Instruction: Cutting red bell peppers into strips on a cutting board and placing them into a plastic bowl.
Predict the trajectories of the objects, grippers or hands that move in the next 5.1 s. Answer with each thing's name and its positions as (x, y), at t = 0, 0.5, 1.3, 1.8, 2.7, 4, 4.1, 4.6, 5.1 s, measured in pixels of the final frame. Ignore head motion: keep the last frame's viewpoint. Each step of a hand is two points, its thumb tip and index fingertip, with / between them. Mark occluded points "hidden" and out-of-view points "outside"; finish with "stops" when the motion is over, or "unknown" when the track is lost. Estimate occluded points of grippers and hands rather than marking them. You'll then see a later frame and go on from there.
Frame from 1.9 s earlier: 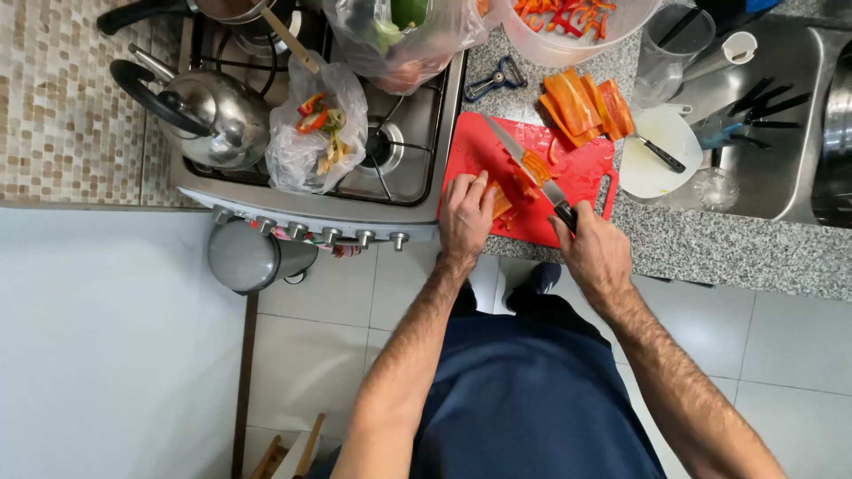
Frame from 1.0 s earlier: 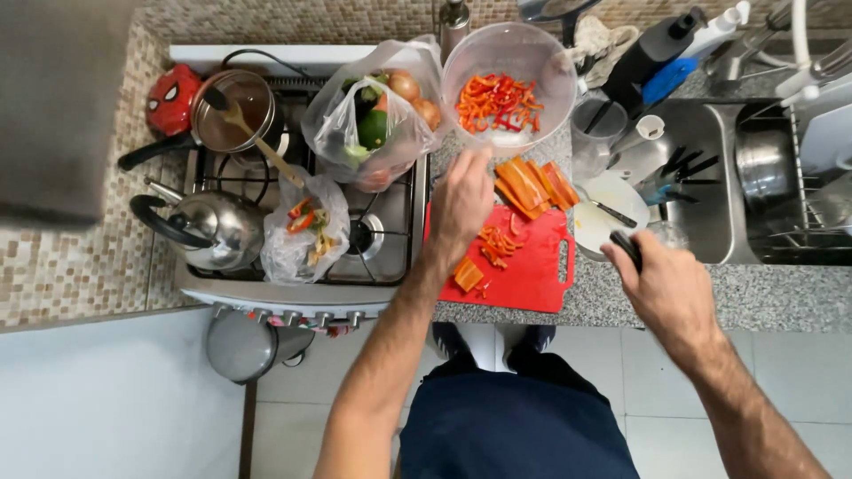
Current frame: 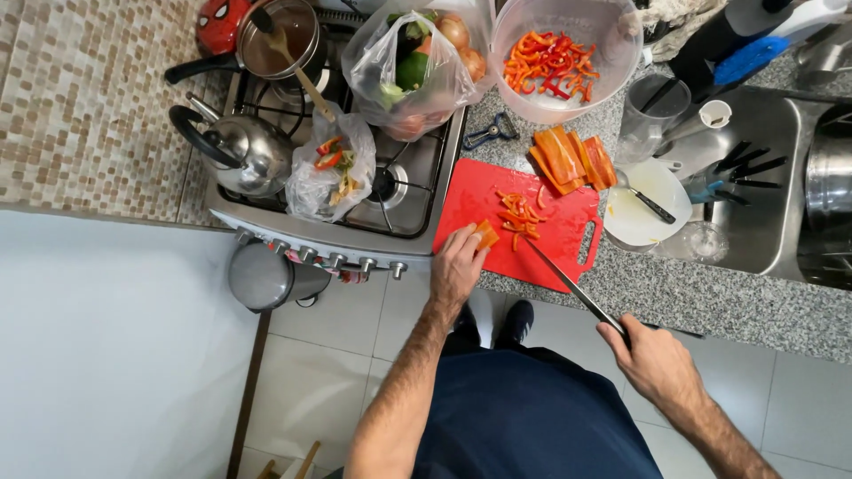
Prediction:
large black-handled kitchen knife: (580, 294) (532, 272) (527, 257) (509, 249) (501, 244) (514, 255) (513, 255) (506, 240) (505, 241)
left hand: (487, 250)/(480, 235) (490, 247)/(486, 229) (492, 243)/(487, 229) (493, 243)/(488, 227) (492, 242)/(484, 228) (478, 234)/(482, 231) stops
right hand: (604, 330)/(625, 342) (545, 306)/(559, 314) (539, 294)/(555, 302) (522, 280)/(539, 288) (516, 276)/(535, 282) (529, 285)/(547, 291) (528, 285)/(546, 291) (524, 274)/(543, 280) (522, 279)/(541, 285)

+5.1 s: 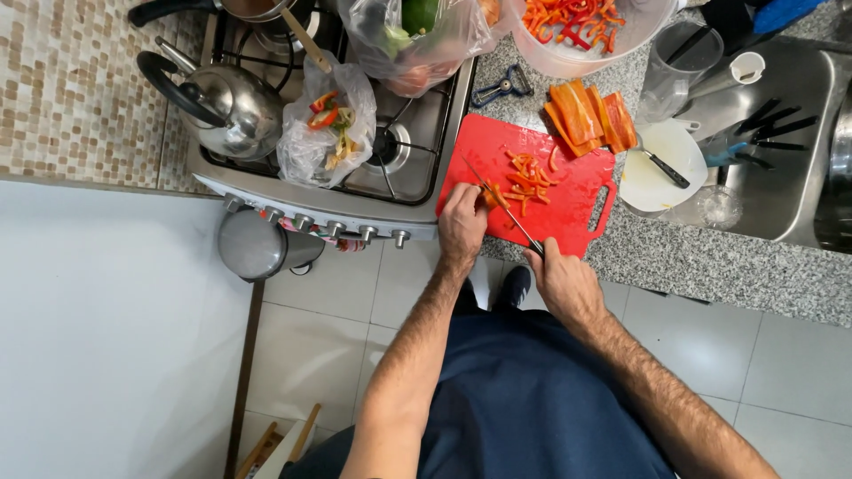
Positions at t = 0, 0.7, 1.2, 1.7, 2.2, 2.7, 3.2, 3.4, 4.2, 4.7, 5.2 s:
large black-handled kitchen knife: (511, 214) (508, 213) (535, 207) (537, 213) (530, 229) (538, 228) (557, 242) (552, 240) (541, 237) (541, 236) (564, 249)
left hand: (484, 202)/(483, 192) (488, 201)/(482, 195) (481, 193)/(481, 191) (491, 198)/(489, 178) (475, 194)/(475, 190) (480, 197)/(469, 189) (479, 195)/(480, 187) (479, 193)/(489, 178) (487, 200)/(499, 181) (485, 201)/(495, 189) (484, 195)/(490, 190)
right hand: (528, 255)/(547, 261) (523, 243)/(540, 248) (553, 252)/(570, 263) (555, 258)/(568, 270) (548, 268)/(561, 279) (556, 269)/(568, 278) (580, 273)/(594, 277) (582, 270)/(597, 272) (573, 268)/(591, 272) (573, 267)/(592, 268) (600, 286)/(623, 290)

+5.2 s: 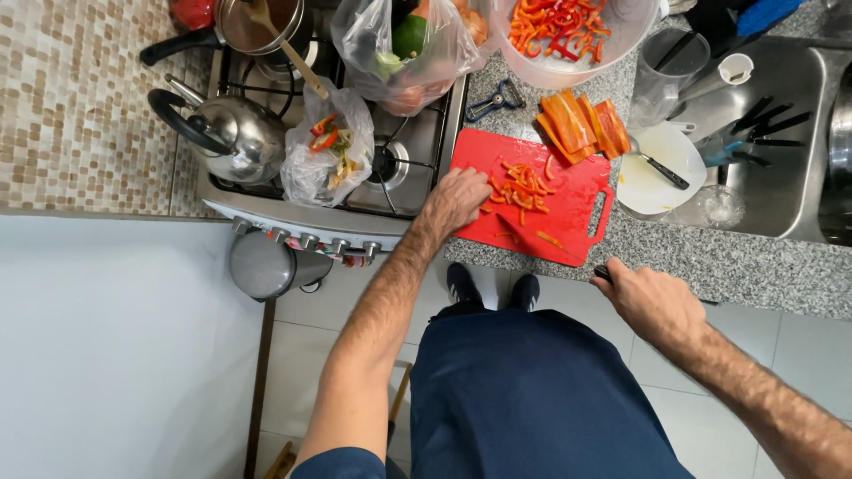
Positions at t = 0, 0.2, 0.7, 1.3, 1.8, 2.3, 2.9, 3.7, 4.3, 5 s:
large black-handled kitchen knife: (559, 249) (576, 253) (536, 251) (516, 244) (508, 247) (512, 243) (535, 248) (516, 242) (505, 234) (558, 248)
short piece of red bell pepper: (486, 197) (482, 197) (456, 218) (463, 214) (465, 216) (469, 211) (466, 208) (463, 211) (464, 211) (452, 198)
left hand: (478, 201)/(484, 196) (478, 200)/(480, 193) (448, 229)/(453, 222) (465, 218)/(463, 208) (473, 225)/(463, 210) (475, 222)/(466, 210) (475, 214)/(463, 202) (475, 217)/(461, 204) (472, 216)/(463, 208) (453, 210)/(450, 194)
right hand: (597, 283)/(621, 285) (615, 291)/(644, 295) (570, 291)/(584, 298) (541, 285)/(555, 292) (533, 288)/(549, 295) (541, 281)/(560, 287) (564, 284)/(585, 288) (539, 276)/(560, 282) (529, 264)/(551, 268) (586, 283)/(612, 289)

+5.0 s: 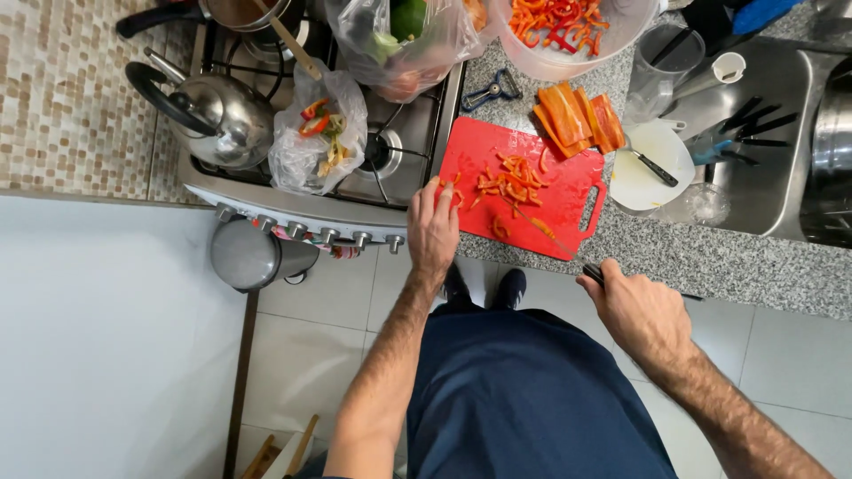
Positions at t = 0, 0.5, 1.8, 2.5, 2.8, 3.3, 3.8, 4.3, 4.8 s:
large black-handled kitchen knife: (559, 245) (601, 198) (572, 241) (589, 252) (593, 251) (603, 257) (614, 267) (593, 259) (572, 247)
handful of sliced pepper strips: (513, 182) (513, 182) (520, 206) (507, 205) (513, 201) (591, 15) (566, 2) stops
left hand: (453, 204)/(451, 187) (510, 170)/(511, 159) (524, 239)/(520, 168) (524, 201)/(518, 191) (526, 200)/(513, 197) (618, 1)/(590, 14) (594, 68)/(579, 79) (473, 239)/(476, 183) (493, 222)/(500, 199)
right hand: (587, 281)/(611, 289) (628, 250)/(668, 259) (600, 272)/(609, 300) (616, 286)/(625, 310) (619, 289)/(635, 313) (623, 298)/(635, 321) (641, 318)/(637, 334) (619, 303)/(613, 315) (599, 283)/(604, 310)

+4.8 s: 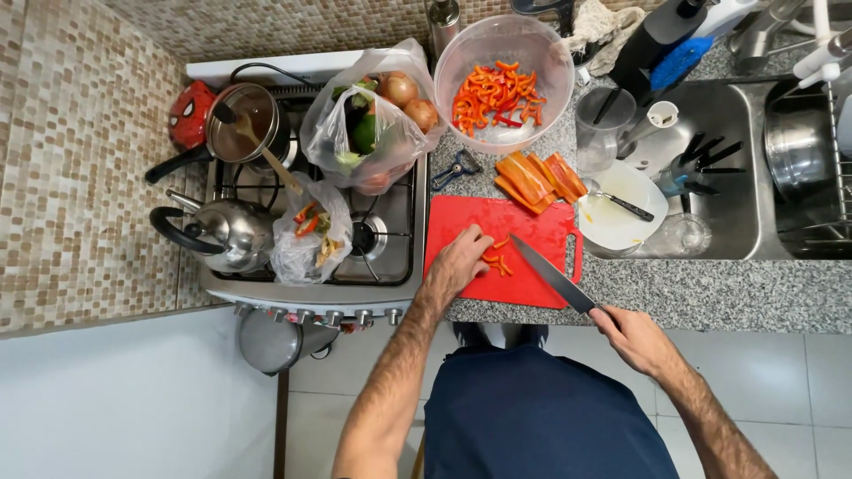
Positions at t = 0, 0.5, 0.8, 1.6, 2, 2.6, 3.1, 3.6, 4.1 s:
large black-handled kitchen knife: (560, 282) (530, 288) (521, 290) (541, 204) (548, 101) (608, 165) (611, 281) (577, 240) (546, 215)
small bunch of pepper strips: (495, 261) (495, 259) (495, 263) (511, 168) (514, 68) hidden hidden hidden hidden
stack of long bell pepper pieces: (524, 182) (524, 182) (524, 182) (524, 182) (524, 182) (524, 182) (521, 185) (490, 245) (496, 245)
left hand: (488, 269)/(489, 248) (494, 270)/(492, 250) (491, 268)/(492, 252) (505, 167)/(508, 163) (503, 112)/(527, 73) (511, 151)/(507, 162) (508, 185)/(503, 189) (488, 257)/(484, 258) (494, 260)/(493, 230)
right hand: (591, 312)/(605, 336) (556, 317)/(562, 344) (547, 318)/(552, 345) (574, 233)/(579, 267) (567, 119)/(571, 156) (630, 196)/(618, 226) (636, 325)/(616, 343) (561, 289)/(575, 295) (525, 264)/(538, 258)

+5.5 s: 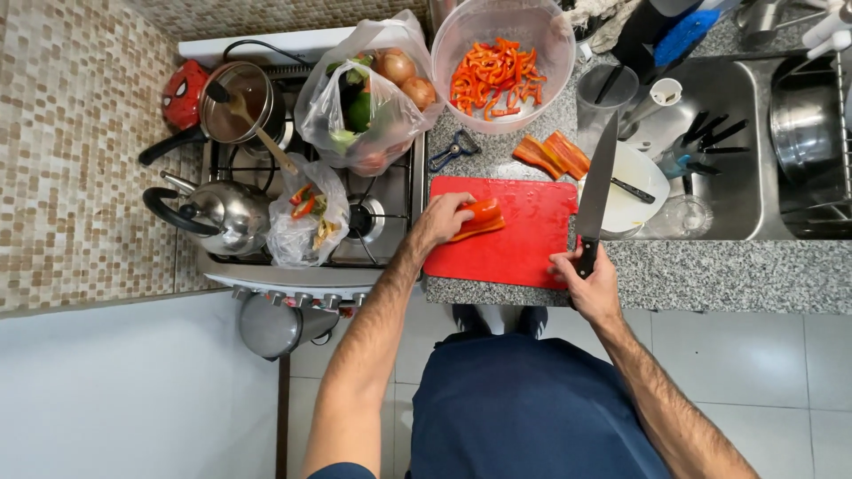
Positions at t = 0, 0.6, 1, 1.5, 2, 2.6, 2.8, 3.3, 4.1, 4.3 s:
large black-handled kitchen knife: (595, 202) (574, 229) (537, 260) (532, 256) (527, 254) (508, 235) (524, 243) (520, 249) (523, 246) (518, 252)
stack of long bell pepper pieces: (475, 218) (485, 227) (487, 239) stops
left hand: (473, 214)/(475, 200) (487, 240)/(483, 213) (491, 255)/(484, 225) (495, 254)/(494, 233) stops
right hand: (556, 258)/(573, 255) (567, 277)/(571, 281) (551, 297)/(561, 302) (546, 291)/(558, 297) (545, 288)/(559, 296) (526, 269)/(542, 272) (540, 277)/(557, 283) (538, 284)/(555, 292) stops

